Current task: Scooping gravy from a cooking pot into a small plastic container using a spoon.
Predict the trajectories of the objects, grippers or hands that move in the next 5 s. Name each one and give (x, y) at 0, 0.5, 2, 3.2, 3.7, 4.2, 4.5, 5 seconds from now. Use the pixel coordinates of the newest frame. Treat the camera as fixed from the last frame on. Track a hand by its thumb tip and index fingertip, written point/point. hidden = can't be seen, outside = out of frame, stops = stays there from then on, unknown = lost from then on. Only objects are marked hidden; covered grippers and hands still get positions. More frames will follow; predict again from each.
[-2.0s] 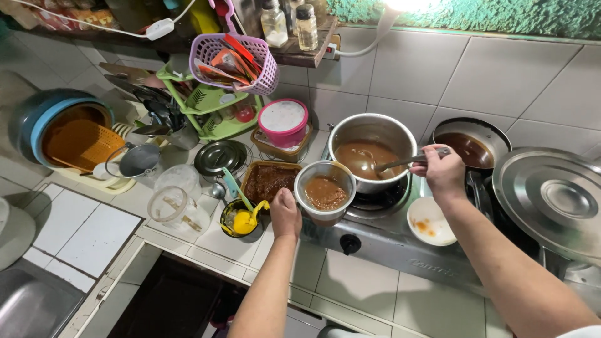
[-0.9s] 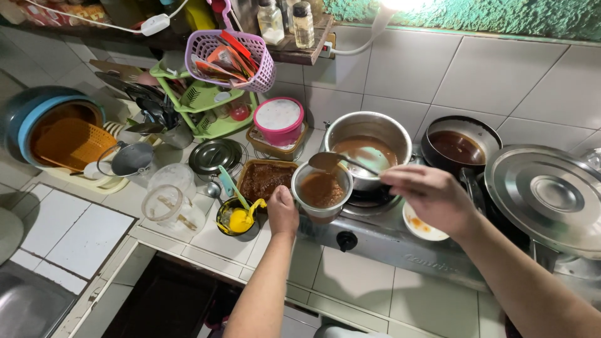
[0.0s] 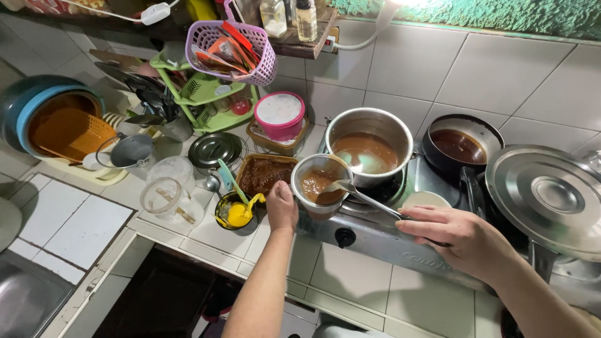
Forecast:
long metal serving spoon: (374, 203) (375, 205) (371, 194) (365, 172) (360, 188) (361, 188) (370, 201) (363, 186)
right hand: (422, 245)/(402, 226) (421, 251)/(406, 232) (423, 235)/(403, 216) (410, 206)/(395, 194) (393, 211)/(380, 202) (406, 214)/(390, 203) (423, 244)/(406, 225) (399, 213)/(383, 201)

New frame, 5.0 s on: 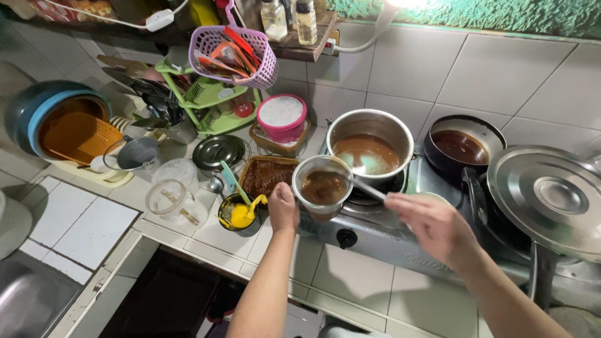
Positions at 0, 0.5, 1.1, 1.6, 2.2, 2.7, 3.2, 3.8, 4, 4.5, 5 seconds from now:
long metal serving spoon: (364, 188) (359, 190) (361, 189) (351, 194) (361, 198) (362, 189) (369, 195) (364, 179) (358, 191) (357, 195) (353, 198)
right hand: (401, 214)/(385, 202) (404, 216)/(388, 206) (392, 223)/(382, 205) (385, 230)/(369, 214) (403, 237)/(384, 226) (398, 223)/(382, 211) (413, 233)/(401, 213) (405, 212)/(390, 198) (399, 212)/(385, 207) (381, 227)/(380, 205) (398, 189)/(390, 198)

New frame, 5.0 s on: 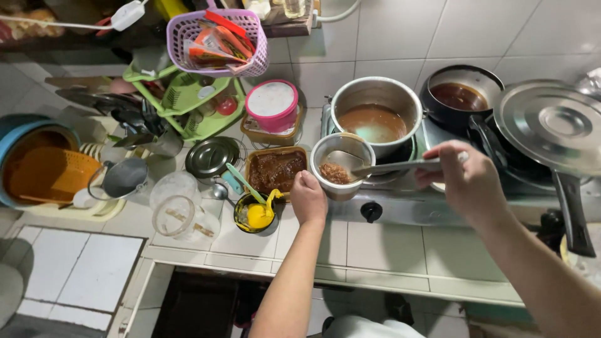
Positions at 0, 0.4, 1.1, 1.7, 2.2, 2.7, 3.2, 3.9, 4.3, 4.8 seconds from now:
long metal serving spoon: (393, 167) (396, 162) (406, 165) (487, 162) (480, 189) (538, 170) (419, 98) (418, 122) (403, 104) (410, 105)
left hand: (306, 173)/(315, 182) (306, 172)/(313, 185) (304, 173)/(314, 182) (304, 173)/(313, 182) (304, 174)/(314, 184) (304, 175)/(314, 185) (305, 174)/(312, 179) (299, 171)/(310, 177) (293, 170)/(306, 180) (299, 168)/(311, 178)
right hand: (443, 147)/(429, 160) (468, 131)/(439, 150) (480, 142)/(454, 158) (588, 158)/(552, 165) (504, 234)/(503, 216) outside (431, 111)/(424, 103) (444, 121)/(431, 118) (427, 107)/(416, 104) (424, 95)/(418, 96)

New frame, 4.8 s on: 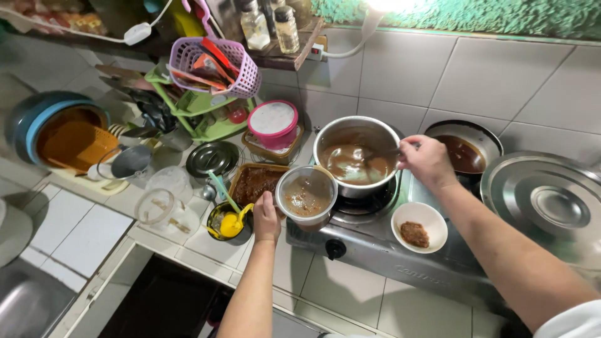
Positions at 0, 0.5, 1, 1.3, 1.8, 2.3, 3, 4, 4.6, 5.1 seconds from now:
long metal serving spoon: (389, 153) (387, 165) (378, 160) (362, 173) (399, 149) (387, 153) (397, 152) (323, 206) (337, 197) (402, 143)
right hand: (403, 146)/(399, 146) (424, 145)/(418, 151) (433, 145)/(420, 144) (404, 175)/(391, 167) (450, 137)/(439, 137) (405, 142)/(399, 143) (441, 135)/(433, 139) (353, 238)/(345, 227) (372, 226)/(359, 216) (438, 141)/(432, 137)

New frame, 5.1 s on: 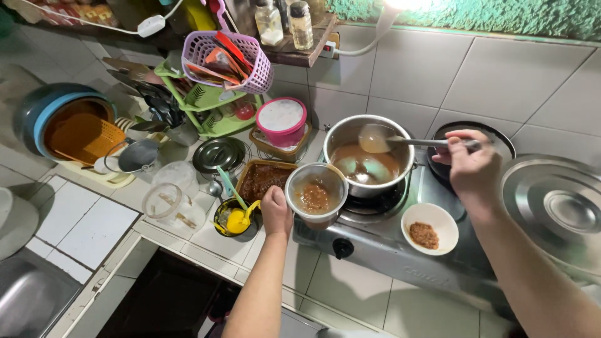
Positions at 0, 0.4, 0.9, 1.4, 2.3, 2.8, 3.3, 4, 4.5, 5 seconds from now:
long metal serving spoon: (417, 143) (398, 153) (405, 155) (379, 164) (375, 169) (406, 141) (395, 168) (410, 152) (366, 177) (377, 170)
right hand: (455, 142)/(449, 138) (413, 147)/(408, 145) (449, 139)/(443, 141) (429, 152)/(419, 152) (426, 158)/(415, 158) (435, 146)/(425, 139) (423, 152)/(417, 154) (466, 142)/(455, 139) (408, 185)/(399, 178) (422, 168)/(413, 164)

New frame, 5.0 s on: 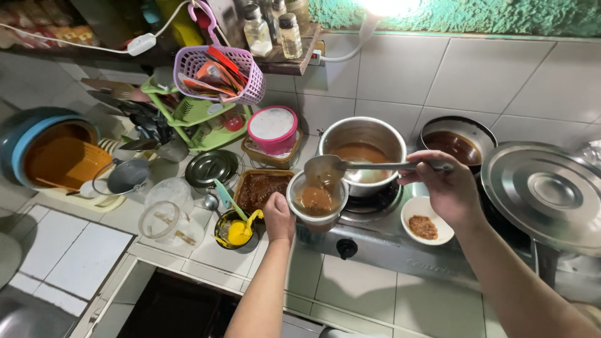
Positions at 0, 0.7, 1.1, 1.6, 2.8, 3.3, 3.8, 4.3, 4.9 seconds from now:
long metal serving spoon: (377, 166) (402, 143) (386, 159) (402, 153) (352, 210) (367, 215) (354, 194) (349, 196) (344, 190)
right hand: (420, 160)/(411, 157) (423, 134)/(421, 136) (408, 147)/(403, 146) (445, 136)/(439, 138) (398, 250)/(381, 239) (419, 258)/(399, 244) (413, 214)/(388, 207) (401, 226)/(385, 216) (387, 211)/(374, 202)

